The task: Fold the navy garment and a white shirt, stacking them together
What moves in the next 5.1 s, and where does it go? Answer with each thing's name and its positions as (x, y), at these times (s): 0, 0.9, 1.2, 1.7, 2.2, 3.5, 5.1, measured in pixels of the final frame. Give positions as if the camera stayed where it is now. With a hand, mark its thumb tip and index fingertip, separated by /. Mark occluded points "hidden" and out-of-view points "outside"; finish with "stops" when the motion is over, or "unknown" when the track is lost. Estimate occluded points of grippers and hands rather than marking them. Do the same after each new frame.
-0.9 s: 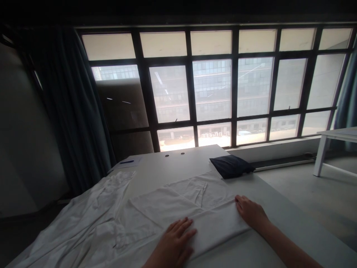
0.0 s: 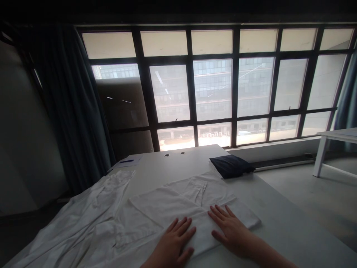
left hand: (194, 252)/(198, 228) (193, 252)/(199, 228) (194, 249)/(198, 226) (179, 225)/(171, 208) (169, 218)/(170, 201) unknown
right hand: (214, 233)/(207, 212) (218, 216)/(213, 201) (212, 230)/(207, 210) (214, 227)/(210, 207) unknown

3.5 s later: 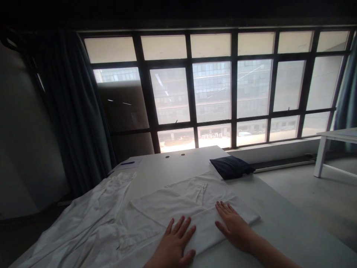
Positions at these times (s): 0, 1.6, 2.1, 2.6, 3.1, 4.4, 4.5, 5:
white shirt: (186, 216) (186, 219) (187, 229) (187, 237) (185, 232) (195, 235) (196, 235) (194, 230)
right hand: (216, 222)/(214, 205) (215, 232)/(209, 211) (227, 254)/(216, 229) (229, 226)/(226, 224) (233, 195)/(230, 194) (254, 224)/(250, 225) (252, 220)/(248, 221) (247, 211)/(244, 211)

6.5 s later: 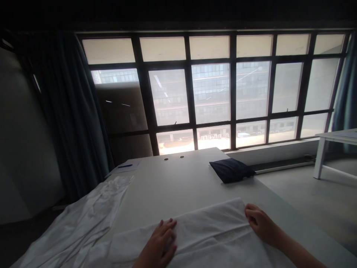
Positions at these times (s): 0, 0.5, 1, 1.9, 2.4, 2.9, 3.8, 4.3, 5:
left hand: (174, 245)/(176, 241) (174, 246)/(180, 224) (173, 245)/(181, 224) (174, 248)/(181, 225) (175, 248)/(180, 225) (175, 247)/(180, 225) (160, 255)/(161, 225) (163, 253)/(162, 223) (128, 223)/(128, 227)
right hand: (250, 219)/(252, 224) (251, 218)/(252, 223) (250, 218)/(251, 223) (190, 227)/(193, 208) (210, 219)/(213, 203) (228, 215)/(227, 200) (220, 222)/(217, 206) (217, 225)/(215, 207) (218, 221)/(217, 204)

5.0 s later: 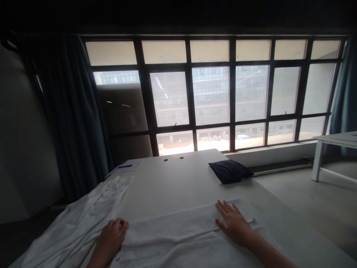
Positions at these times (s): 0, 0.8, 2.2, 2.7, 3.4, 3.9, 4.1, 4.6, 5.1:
white shirt: (192, 237) (192, 237) (192, 236) (193, 236) (194, 236) (193, 236) (193, 235) (192, 237) (203, 238)
left hand: (129, 222)/(129, 225) (126, 220)/(126, 225) (179, 240)/(178, 222) (153, 225)/(145, 213) outside/(195, 238) (188, 267)/(190, 233) (187, 265)/(190, 233) (180, 244)/(175, 221) (181, 261)/(185, 232)
right hand: (216, 220)/(216, 204) (217, 220)/(216, 204) (217, 220)/(217, 204) (217, 220)/(217, 204) (217, 219)/(217, 204) (242, 205)/(240, 194) (213, 223)/(211, 206) (205, 242)/(202, 219) (220, 246)/(213, 223)

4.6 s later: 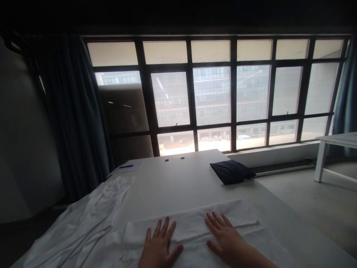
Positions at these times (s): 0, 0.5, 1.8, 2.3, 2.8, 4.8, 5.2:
white shirt: (194, 238) (205, 240) (220, 240) (223, 242) (223, 242) hidden (224, 240)
left hand: (181, 245)/(176, 222) (183, 263)/(186, 234) (158, 231)/(151, 230) (147, 230)/(138, 236) outside/(156, 225) unknown
right hand: (207, 243)/(204, 220) (223, 248)/(215, 225) outside/(195, 236) outside/(194, 237) outside/(194, 240) unknown

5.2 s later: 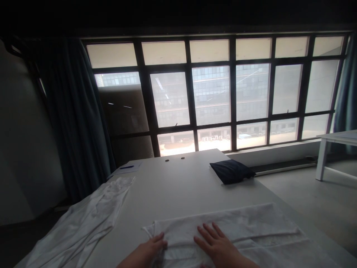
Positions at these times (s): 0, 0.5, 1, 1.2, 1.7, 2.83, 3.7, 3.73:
white shirt: (223, 240) (221, 240) (205, 239) (203, 238) (202, 238) (221, 238) (217, 240) (217, 240)
left hand: outside/(166, 244) outside/(164, 241) (121, 265)/(147, 223) (120, 262)/(149, 223) (118, 263)/(149, 228) outside/(237, 257) (171, 210)/(170, 219) (171, 210)/(170, 220)
right hand: outside/(194, 239) outside/(195, 231) outside/(174, 231) outside/(168, 231) (159, 263)/(158, 233) (205, 217)/(203, 212) (199, 211)/(198, 210) (199, 210)/(198, 209)

